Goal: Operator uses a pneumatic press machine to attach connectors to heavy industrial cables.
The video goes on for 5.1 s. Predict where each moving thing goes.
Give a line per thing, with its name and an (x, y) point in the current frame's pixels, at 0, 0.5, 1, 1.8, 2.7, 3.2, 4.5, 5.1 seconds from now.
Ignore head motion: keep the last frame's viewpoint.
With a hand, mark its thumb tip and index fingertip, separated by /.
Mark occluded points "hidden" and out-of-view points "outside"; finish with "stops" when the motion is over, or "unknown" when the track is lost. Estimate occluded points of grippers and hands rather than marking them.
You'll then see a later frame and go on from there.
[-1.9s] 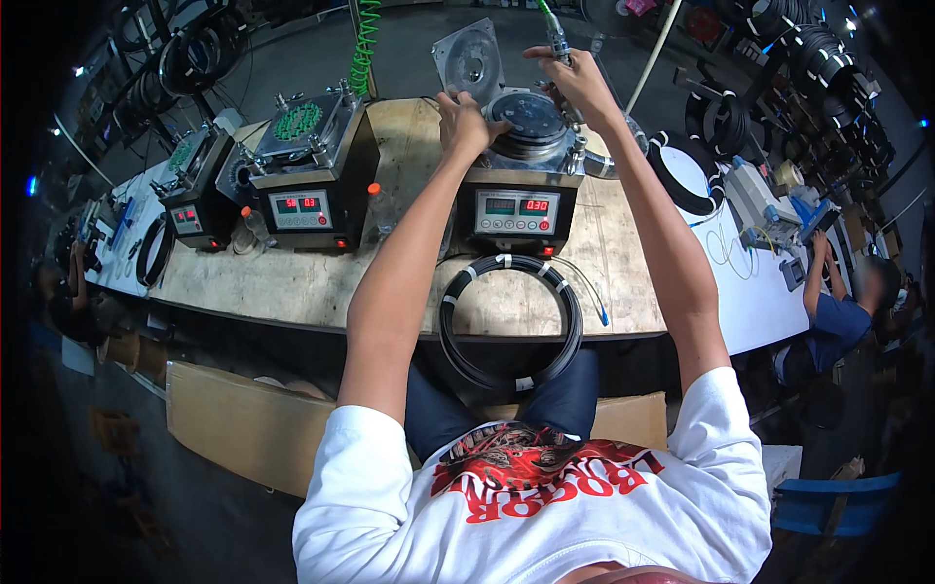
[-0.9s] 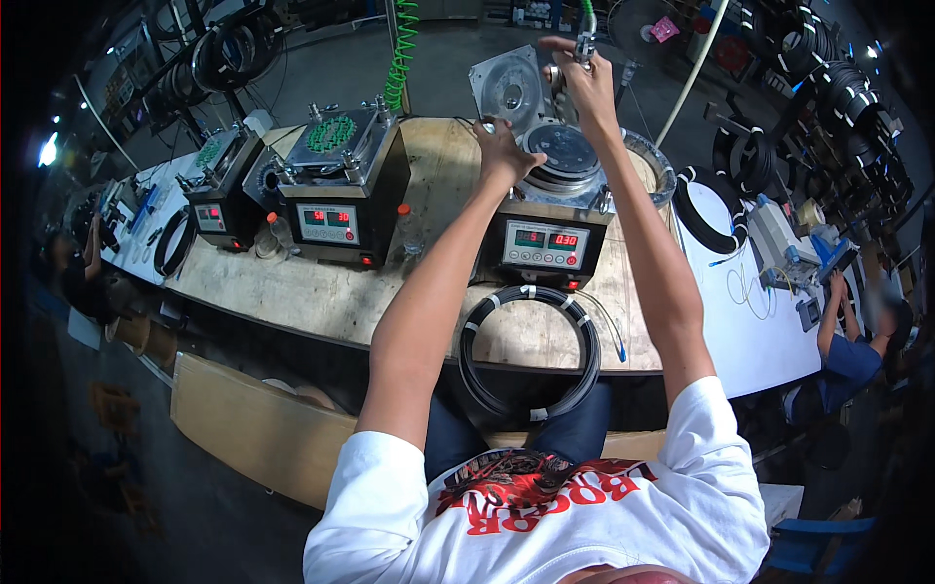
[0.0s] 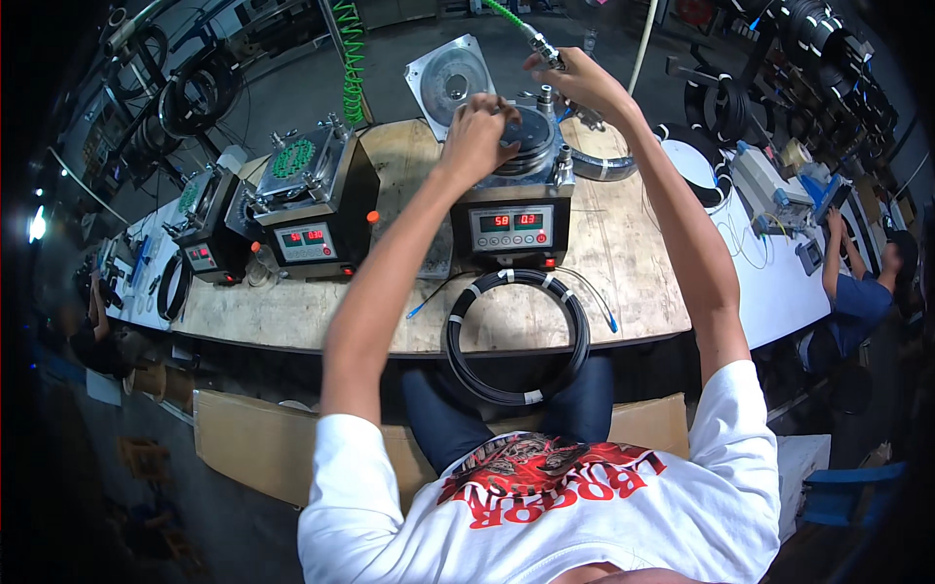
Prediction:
metal air gun with green hose: (548, 54) (548, 69) (531, 72) (542, 78) (565, 43) (563, 48) (352, 80) (331, 120)
round black polishing pad: (523, 130) (519, 134) (492, 91) (459, 90) (516, 131) (522, 132) (509, 133) (509, 133)
left hand: (506, 136)/(501, 113) (512, 153)/(535, 123) (481, 114)/(484, 84) (451, 112)/(436, 96) (507, 153)/(517, 140) (515, 151)/(518, 133) (350, 66)/(357, 50) (337, 81)/(334, 79)
right hand: (541, 76)/(532, 71) (535, 86)/(526, 79) (524, 81)/(519, 68) (525, 86)/(517, 81) (557, 59)/(547, 56) (553, 65)/(551, 63) (551, 109)/(547, 99) (546, 109)/(543, 102)

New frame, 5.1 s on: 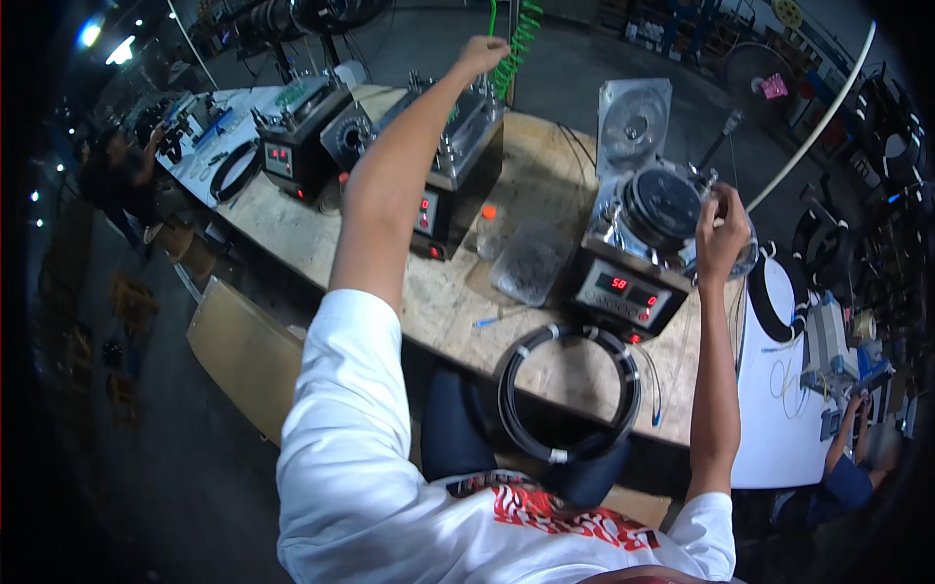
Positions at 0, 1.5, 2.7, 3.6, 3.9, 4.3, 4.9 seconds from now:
clear bottle with orange cap: (489, 235) (700, 179) (692, 196) (615, 116) (489, 198) (485, 227) hidden
square metal fixture plate with blue ring: (634, 126) (634, 126) (634, 126) (634, 126) (634, 126) (634, 126) (663, 127)
left hand: (511, 49)/(507, 45) (682, 172)/(672, 133) (612, 169)/(615, 118) (634, 130)/(618, 103) (510, 208)/(491, 193) (505, 235)/(481, 210) (621, 135)/(616, 131)
right hand: (716, 197)/(715, 188) (710, 206)/(723, 177) (699, 192)/(696, 187) (687, 172)/(701, 142) (708, 180)/(712, 166) (712, 184)/(714, 172) (707, 170)/(705, 159)

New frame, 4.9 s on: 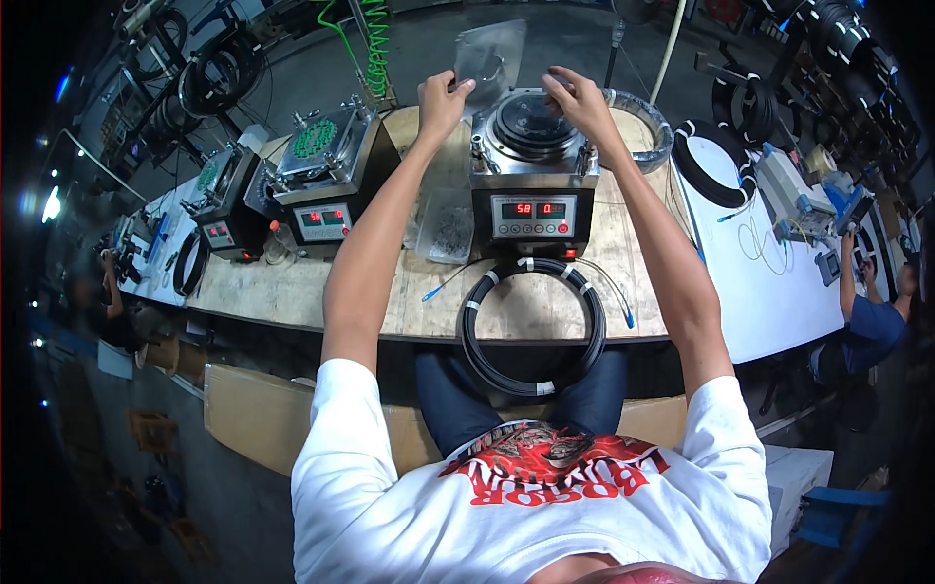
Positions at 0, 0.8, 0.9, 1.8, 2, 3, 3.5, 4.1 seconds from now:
square metal fixture plate with blue ring: (489, 63) (522, 102) (522, 102) (518, 118) stops
left hand: (461, 89)/(456, 88) (478, 105)/(470, 91) (477, 106)/(469, 93) (475, 122)/(469, 114) (478, 123)/(472, 116) (522, 93)/(506, 81) (433, 159)/(435, 150) (430, 298)/(426, 290)
right hand: (543, 77)/(543, 69) (565, 101)/(567, 88) (564, 102)/(566, 89) (559, 119)/(568, 111) (572, 120)/(581, 111) (537, 89)/(550, 79) (615, 165)/(617, 153) (622, 310)/(625, 295)

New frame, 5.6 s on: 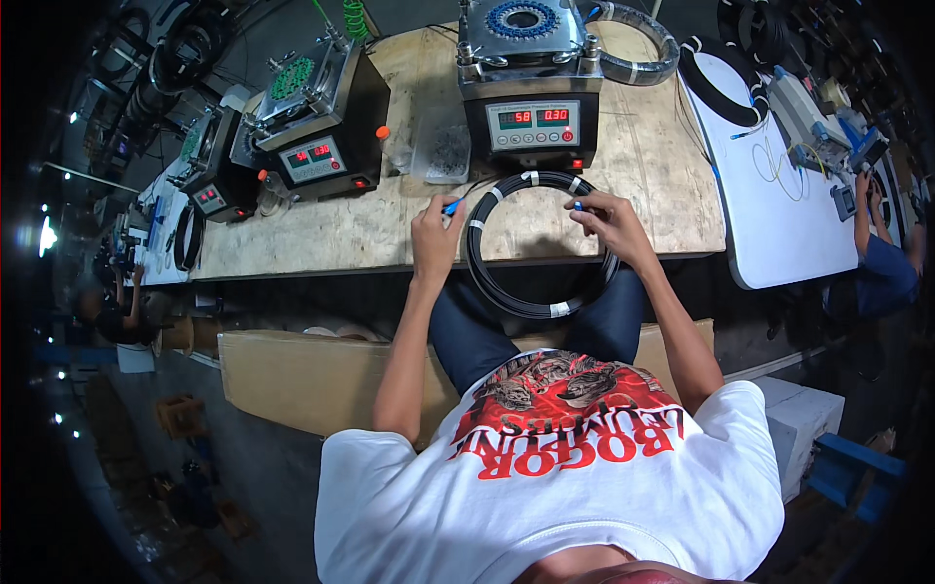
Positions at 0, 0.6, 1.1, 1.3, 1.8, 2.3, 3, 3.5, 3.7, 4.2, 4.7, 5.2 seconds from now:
left hand: (461, 205)/(453, 204) (532, 184)/(527, 165) (536, 203)/(523, 181) (537, 204)/(522, 178) (464, 168)/(468, 156) (450, 175)/(458, 164) (470, 152)/(469, 151) (517, 181)/(523, 171) (517, 182)/(519, 176) (521, 186)/(523, 179) (516, 192)/(520, 186) (439, 155)/(451, 144)
right hand: (573, 216)/(569, 209) (546, 181)/(538, 170) (537, 193)/(531, 183) (537, 198)/(531, 190) (548, 182)/(540, 185) (549, 181)/(542, 180) (548, 190)/(542, 183) (534, 196)/(530, 189) stops

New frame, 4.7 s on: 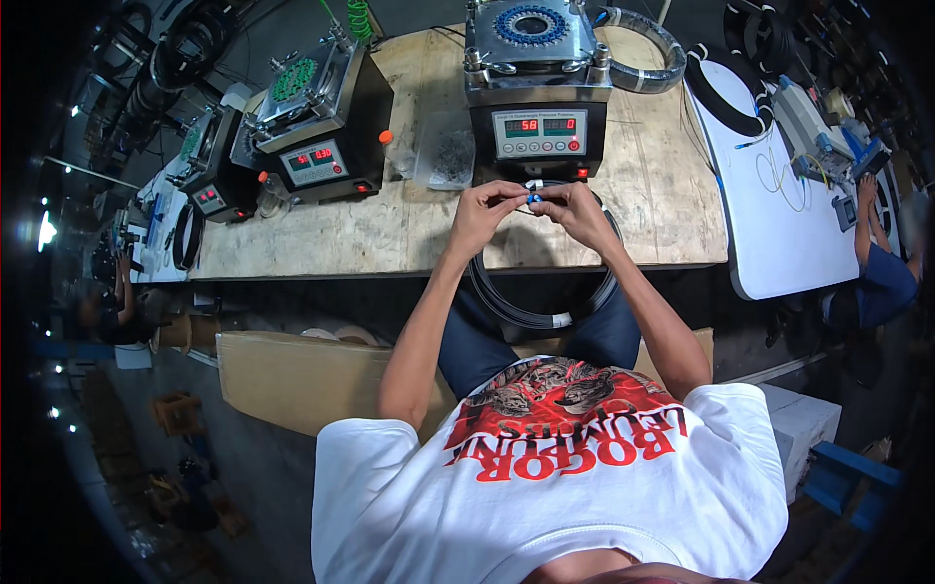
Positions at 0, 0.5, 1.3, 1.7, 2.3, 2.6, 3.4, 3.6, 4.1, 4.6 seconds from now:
left hand: (520, 200)/(524, 194) (442, 160)/(455, 149) (459, 166)/(454, 163) (503, 189)/(491, 193) (525, 187)/(522, 180) (525, 183)/(521, 177) (520, 173)/(524, 164) (525, 177)/(529, 169) (528, 188)/(532, 181) (528, 191)/(534, 186)

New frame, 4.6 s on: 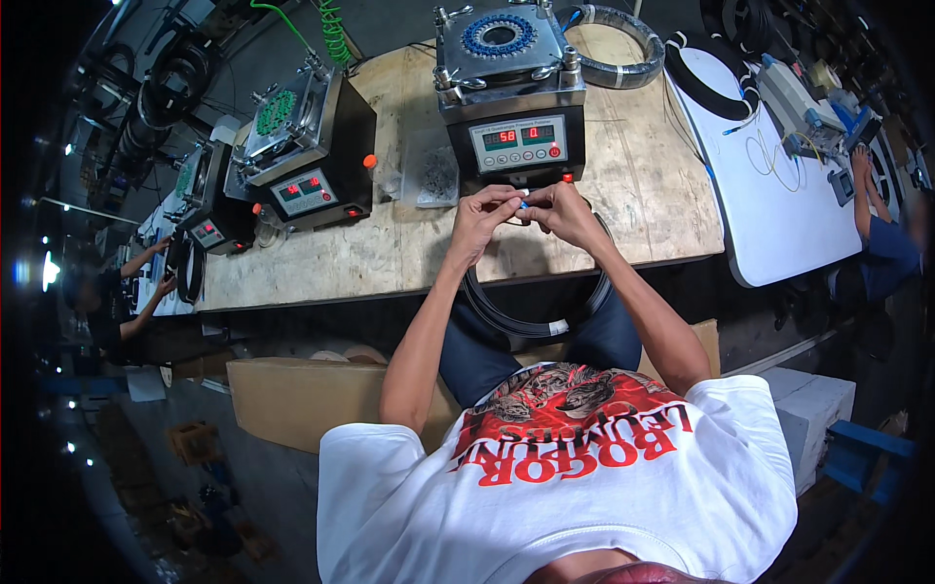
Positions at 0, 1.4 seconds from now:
left hand: (515, 202)/(520, 197) (468, 210)/(474, 198)
right hand: (519, 215)/(518, 206) (583, 224)/(589, 197)

